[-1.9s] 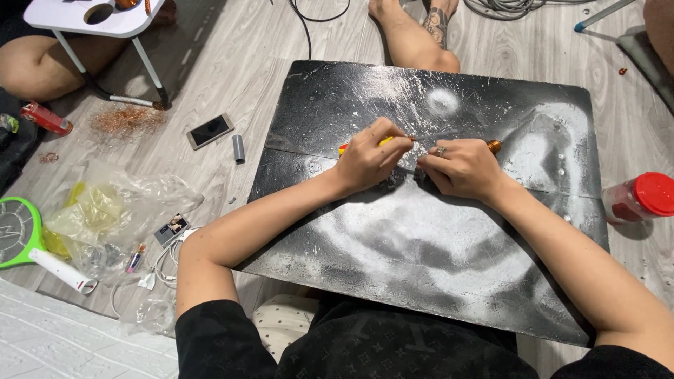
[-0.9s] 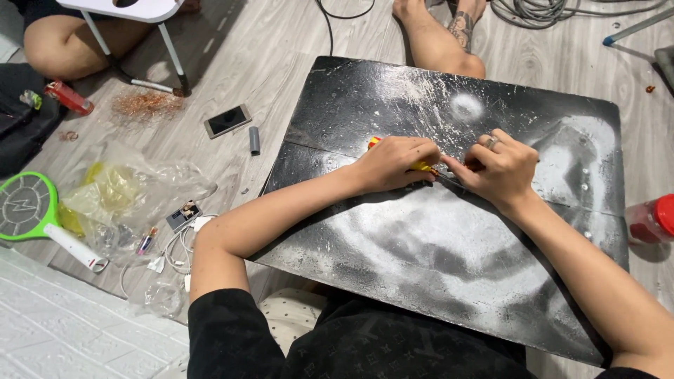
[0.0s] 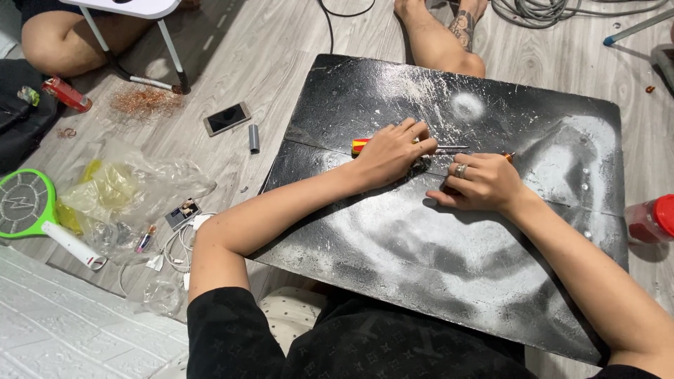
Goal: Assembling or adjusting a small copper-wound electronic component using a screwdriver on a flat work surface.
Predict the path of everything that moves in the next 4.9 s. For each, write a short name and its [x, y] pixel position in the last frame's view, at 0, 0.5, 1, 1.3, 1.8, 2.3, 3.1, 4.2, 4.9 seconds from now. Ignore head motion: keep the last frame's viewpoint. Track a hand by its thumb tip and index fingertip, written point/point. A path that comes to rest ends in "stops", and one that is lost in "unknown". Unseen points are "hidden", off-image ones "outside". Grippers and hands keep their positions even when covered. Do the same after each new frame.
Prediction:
red and yellow screwdriver: [409, 146] [423, 147] [426, 177] [424, 176] [426, 167] [429, 165] [426, 161] [430, 158] [420, 120]
copper-wound motor rotor: [479, 175] [465, 172] [478, 163] [467, 165] [466, 160] [467, 160] [468, 161] [467, 165] [458, 176]
left hand: [420, 144]/[426, 149] [428, 146]/[436, 151] [431, 185]/[441, 189] [431, 183]/[434, 183] [435, 172]/[439, 169] [439, 174]/[429, 165] [434, 172]/[431, 157] [436, 170]/[444, 150] [422, 125]/[429, 115]
right hand: [432, 187]/[457, 186] [432, 175]/[452, 172] [439, 165]/[456, 171] [439, 159]/[452, 159] [443, 153]/[458, 154] [443, 153]/[459, 156] [445, 152]/[459, 156] [440, 163]/[452, 153] [440, 175]/[449, 167]

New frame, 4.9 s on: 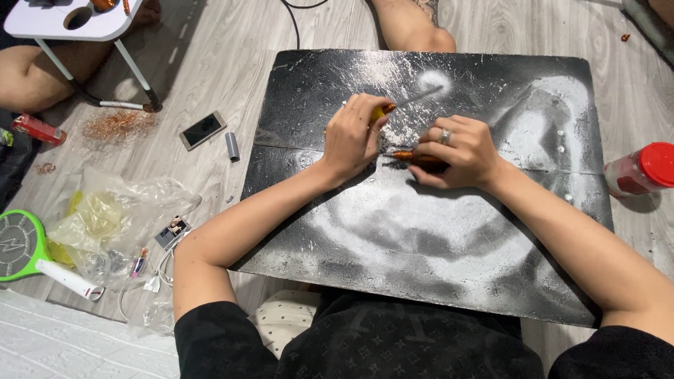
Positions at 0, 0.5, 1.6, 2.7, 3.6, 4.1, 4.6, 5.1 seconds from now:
red and yellow screwdriver: [383, 109] [381, 121] [401, 162] [398, 151] [397, 152] [399, 153] [399, 159] [393, 146]
copper-wound motor rotor: [429, 160] [423, 144] [428, 131] [428, 143] [431, 142] [433, 133] [440, 130] [428, 151]
left hand: [385, 114]/[392, 103] [393, 125]/[397, 110] [411, 167]/[416, 151] [409, 153]/[407, 150] [406, 155]/[416, 148] [410, 158]/[417, 154] [408, 164]/[402, 159] [405, 151]/[399, 140]
right hand: [412, 161]/[419, 152] [409, 145]/[410, 140] [412, 147]/[414, 147] [414, 137]/[415, 136] [416, 136]/[413, 133] [422, 132]/[427, 116] [420, 128]/[425, 115] [410, 147]/[418, 138]

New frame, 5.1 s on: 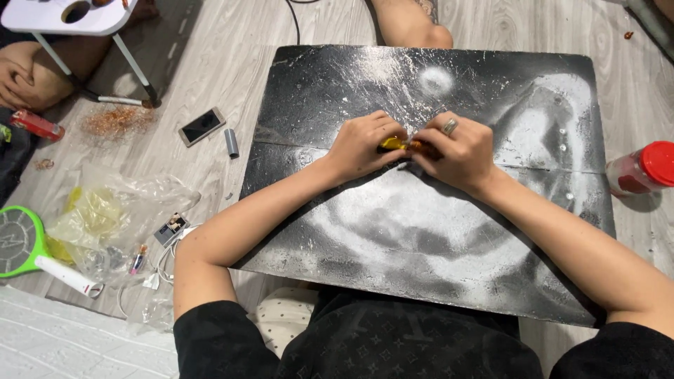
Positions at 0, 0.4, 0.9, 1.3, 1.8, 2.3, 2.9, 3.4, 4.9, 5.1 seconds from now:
red and yellow screwdriver: [394, 143] [385, 133] [391, 122] [392, 133] [401, 152] [410, 163] [399, 138] [399, 119] [409, 157] [409, 152]
copper-wound motor rotor: [430, 148] [427, 150] [428, 158] [429, 147] [427, 139] [441, 129] [422, 156] [425, 153] [439, 135] [439, 133]
left hand: [406, 149]/[401, 137] [402, 131]/[405, 127] [399, 126]/[401, 114] [402, 137]/[407, 130] [405, 150]/[413, 148] [411, 165]/[411, 163] [402, 148]/[414, 126] [399, 122]/[409, 112] [415, 161]/[410, 151] [418, 159]/[410, 147]
right hand: [412, 145]/[420, 136] [408, 152]/[412, 150] [403, 161]/[405, 158] [411, 144]/[413, 145] [408, 141]/[413, 121] [427, 134]/[440, 118] [409, 148]/[421, 144] [407, 162]/[408, 154] [434, 137]/[426, 124] [437, 138]/[432, 125]

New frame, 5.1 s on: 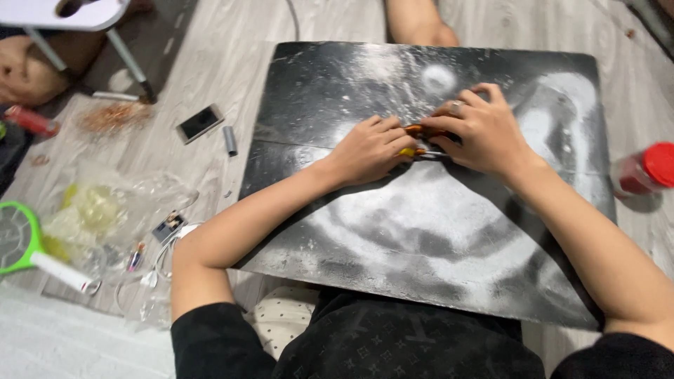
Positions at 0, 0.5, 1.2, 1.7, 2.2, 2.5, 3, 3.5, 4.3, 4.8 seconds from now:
left hand: [415, 159]/[407, 147] [407, 159]/[416, 137] [402, 147]/[411, 133] [402, 149]/[411, 134] [402, 150]/[411, 134] [403, 151]/[411, 134] [403, 151]/[410, 133] [403, 150]/[411, 134] [404, 150]/[416, 132] [403, 149]/[417, 131]
right hand: [434, 137]/[429, 124] [463, 118]/[462, 98] [422, 137]/[410, 125] [422, 134]/[410, 125] [422, 133]/[409, 124] [421, 133]/[409, 124] [421, 133]/[410, 124] [421, 133]/[410, 125] [425, 134]/[423, 114] [424, 131]/[423, 116]

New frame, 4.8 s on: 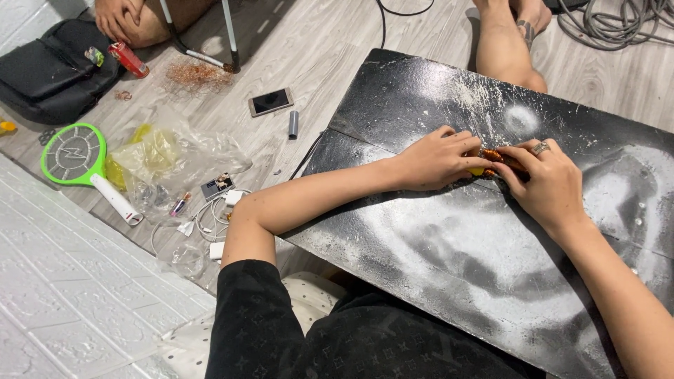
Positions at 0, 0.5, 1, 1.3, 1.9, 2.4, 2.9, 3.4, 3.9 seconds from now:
red and yellow screwdriver: [478, 169] [478, 170] [477, 170] [478, 170] [480, 163] [489, 162] [477, 150] [486, 140] [490, 138]
copper-wound motor rotor: [510, 161] [509, 162] [509, 161] [509, 160] [513, 156] [519, 161] [504, 174] [490, 179] [488, 185]
left hand: [471, 175]/[492, 161] [471, 174]/[490, 158] [470, 172]/[489, 159] [471, 171]/[490, 160] [474, 168]/[483, 157] [475, 166]/[481, 152] [471, 156]/[496, 152] [471, 142]/[501, 136] [479, 145]/[503, 131]
right hand: [499, 163]/[504, 148] [499, 162]/[504, 147] [499, 162]/[504, 147] [499, 164]/[502, 146] [498, 155]/[505, 140] [499, 157]/[508, 149] [488, 177]/[492, 163] [472, 191]/[470, 179] [463, 200]/[466, 198]

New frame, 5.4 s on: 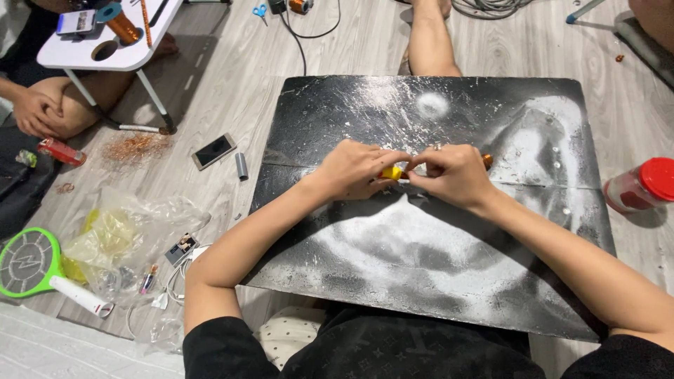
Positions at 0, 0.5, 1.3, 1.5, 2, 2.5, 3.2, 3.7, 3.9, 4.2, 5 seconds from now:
red and yellow screwdriver: [394, 173] [387, 140] [396, 186] [396, 188] [377, 135] [400, 183] [389, 163] [406, 200] [405, 207] [399, 196] [403, 196]
copper-wound motor rotor: [453, 166] [452, 170] [406, 186] [409, 187] stops
left hand: [394, 179]/[407, 156] [390, 146]/[397, 130] [395, 189]/[403, 152] [397, 191]/[405, 168] [377, 141]/[384, 140] [399, 189]/[407, 148] [386, 166]/[391, 166] [402, 197]/[411, 199] [401, 209]/[414, 186] [401, 201]/[406, 188] [401, 195]/[408, 146]
right hand: [410, 170]/[414, 166] [408, 162]/[400, 155] [410, 159]/[409, 159] [412, 161]/[413, 161] [410, 157]/[408, 159] [415, 154]/[419, 154] [421, 157]/[431, 158] [420, 156]/[420, 155] [428, 154]/[431, 153] [433, 154]/[438, 153] [424, 140]/[421, 146]

